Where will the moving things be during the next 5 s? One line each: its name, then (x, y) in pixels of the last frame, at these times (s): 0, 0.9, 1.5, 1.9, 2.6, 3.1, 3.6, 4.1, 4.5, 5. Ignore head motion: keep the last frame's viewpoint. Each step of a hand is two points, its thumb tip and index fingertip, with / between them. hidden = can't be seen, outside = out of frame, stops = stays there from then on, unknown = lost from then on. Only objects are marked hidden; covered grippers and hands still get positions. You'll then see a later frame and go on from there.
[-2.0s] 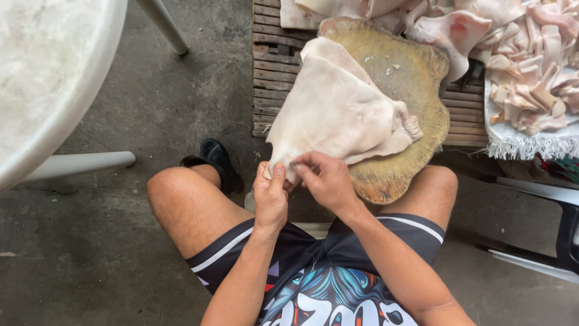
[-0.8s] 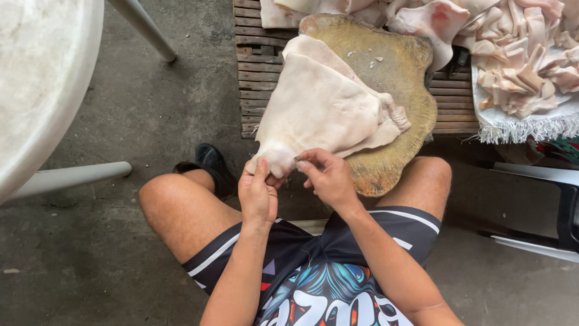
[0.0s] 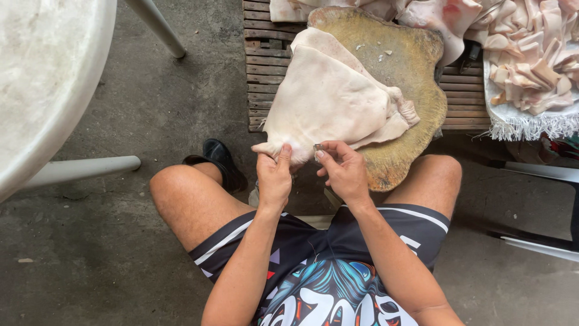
small razor blade: (318, 148) (307, 155) (311, 155) (297, 166) (312, 151) (294, 163) (295, 156) (300, 145) (284, 163) (290, 161)
left hand: (286, 144)/(287, 139) (286, 148)/(287, 142) (287, 149)/(292, 144) (288, 149)/(290, 144) (284, 151)/(287, 143) (283, 148)/(287, 146) (278, 151)/(286, 155) (276, 153)/(287, 151) (272, 152)/(283, 152) (267, 156)/(278, 149)
right hand: (317, 152)/(316, 147) (310, 160)/(307, 154) (310, 162)/(309, 154) (309, 163)/(306, 155) (311, 157)/(309, 151) (304, 161)/(301, 153) (301, 162)/(299, 155) (299, 157)/(297, 151) (294, 158)/(292, 153) (295, 164)/(294, 157)

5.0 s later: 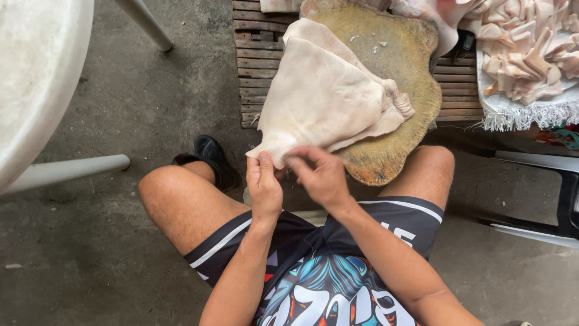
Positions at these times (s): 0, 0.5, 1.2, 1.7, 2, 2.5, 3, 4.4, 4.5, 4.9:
large smooth pig skin piece: (317, 97) (334, 101) (377, 113) (377, 113) (377, 113) (347, 112) (333, 97) (321, 98) stops
small razor blade: (286, 158) (304, 176) (330, 191) (345, 209) (355, 207) (337, 203) (325, 172) (290, 156) (300, 148) (289, 160)
left hand: (262, 153)/(273, 146) (265, 161)/(270, 151) (293, 183)/(264, 155) (340, 204)/(305, 167) (312, 205)/(298, 181) (289, 153)/(287, 145) (282, 148)/(285, 142) (279, 147)/(279, 144) stops
right hand: (292, 161)/(290, 154) (312, 181)/(309, 175) (337, 196)/(331, 190) (354, 212)/(346, 208) (358, 212)/(354, 206) (343, 206)/(339, 204) (331, 175)/(326, 170) (298, 155)/(297, 151) (299, 154)/(298, 149) (298, 159)/(296, 155)

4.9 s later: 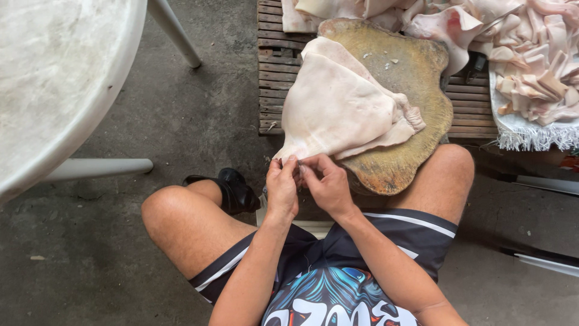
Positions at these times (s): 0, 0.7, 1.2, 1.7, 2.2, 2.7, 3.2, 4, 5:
small razor blade: (299, 166) (309, 159) (320, 159) (313, 156) (304, 160) (292, 169) (294, 164) (293, 164) (306, 154)
left hand: (293, 156)/(293, 153) (292, 159)/(294, 156) (293, 165)/(297, 158) (282, 156)/(293, 156) (283, 157)/(293, 158) (283, 156)/(293, 159) (283, 156)/(293, 159) (279, 157)/(291, 157) (286, 156)/(289, 160)
right hand: (307, 165)/(306, 161) (309, 165)/(308, 162) (320, 163)/(318, 160) (313, 161)/(312, 159) (303, 163)/(302, 160) (298, 168)/(296, 165) (297, 167)/(296, 164) (297, 164)/(296, 161) (307, 164)/(306, 161)

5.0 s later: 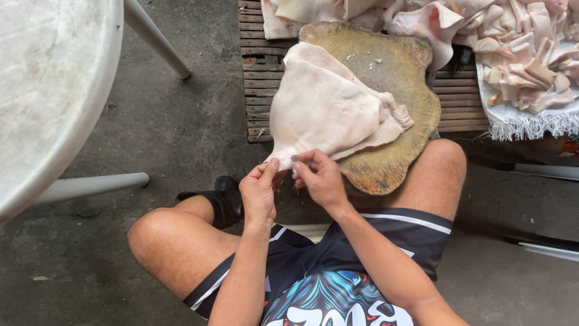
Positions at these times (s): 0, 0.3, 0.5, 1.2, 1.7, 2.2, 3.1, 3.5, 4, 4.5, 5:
small razor blade: (295, 158) (291, 163) (291, 163) (283, 167) (293, 162) (296, 160) (287, 169) (292, 163) (299, 160) (295, 157) (367, 211)
left hand: (275, 162)/(278, 166) (273, 163)/(278, 166) (273, 162)/(278, 164) (269, 163)/(275, 164) (267, 162)/(274, 164) (268, 165)/(274, 166) (268, 165)/(273, 165) (267, 167)/(272, 167) (268, 166)/(273, 163) (268, 170)/(274, 167) (267, 153)/(282, 157)
right hand: (296, 168)/(295, 165) (293, 168)/(292, 166) (289, 170)/(288, 167) (284, 173)/(283, 169) (294, 166)/(294, 162) (296, 166)/(295, 163) (295, 170)/(294, 166) (295, 169)/(294, 167) (301, 164)/(298, 160) (296, 165)/(294, 163) (371, 210)/(368, 207)

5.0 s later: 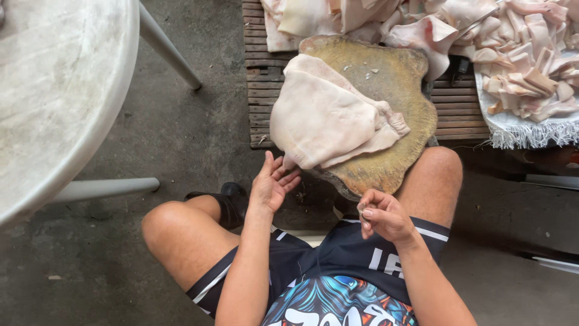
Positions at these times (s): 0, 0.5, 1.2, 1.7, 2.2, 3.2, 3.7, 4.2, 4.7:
large smooth pig skin piece: (318, 118) (290, 148) (453, 5) (448, 20) stops
wrinkled triangular pig skin piece: (384, 133) (384, 133) (384, 133) (371, 134) (411, 119) (371, 128) (347, 142) (332, 137) (327, 127)
small razor blade: (361, 211) (394, 217) (452, 210) (464, 205) (458, 204) (426, 210) (376, 208) (359, 189) hidden
left hand: (267, 156)/(282, 160) (324, 167)/(326, 171) (451, 42)/(426, 44) (361, 146)/(323, 139) (410, 108)/(408, 97) (365, 156)/(355, 145) (341, 189)/(341, 186) (337, 196)/(337, 189) (330, 199)/(333, 198)
right hand: (365, 211)/(363, 207) (402, 222)/(397, 218) (456, 213)/(453, 205) (467, 212)/(465, 204) (462, 209)/(459, 202) (434, 209)/(427, 206) (383, 210)/(378, 206) (362, 192)/(358, 187) (324, 150)/(322, 149)

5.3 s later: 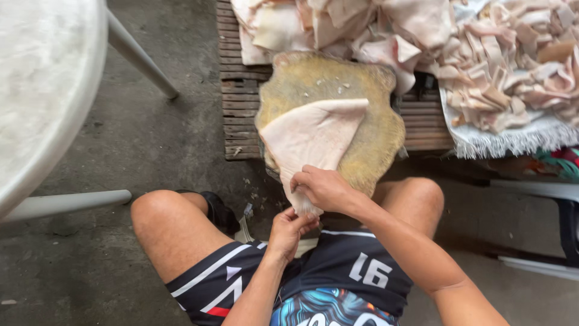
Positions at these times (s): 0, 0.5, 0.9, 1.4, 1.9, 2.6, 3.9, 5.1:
small razor blade: hidden (337, 190) (327, 197) (328, 187) (323, 203) (328, 193) (322, 206) (315, 216)
left hand: (311, 212)/(314, 207) (312, 203)/(312, 192) (313, 205)/(315, 191) (312, 208)/(315, 194) (311, 209)/(318, 196) (309, 211)/(318, 200) (308, 212)/(314, 198) (306, 214)/(308, 194)
right hand: (302, 185)/(296, 183) (342, 193)/(339, 189) (331, 198)/(329, 193) (330, 198)/(325, 193) (330, 203)/(325, 197) (329, 203)/(325, 197) (329, 204)/(325, 198) (322, 209)/(319, 202)

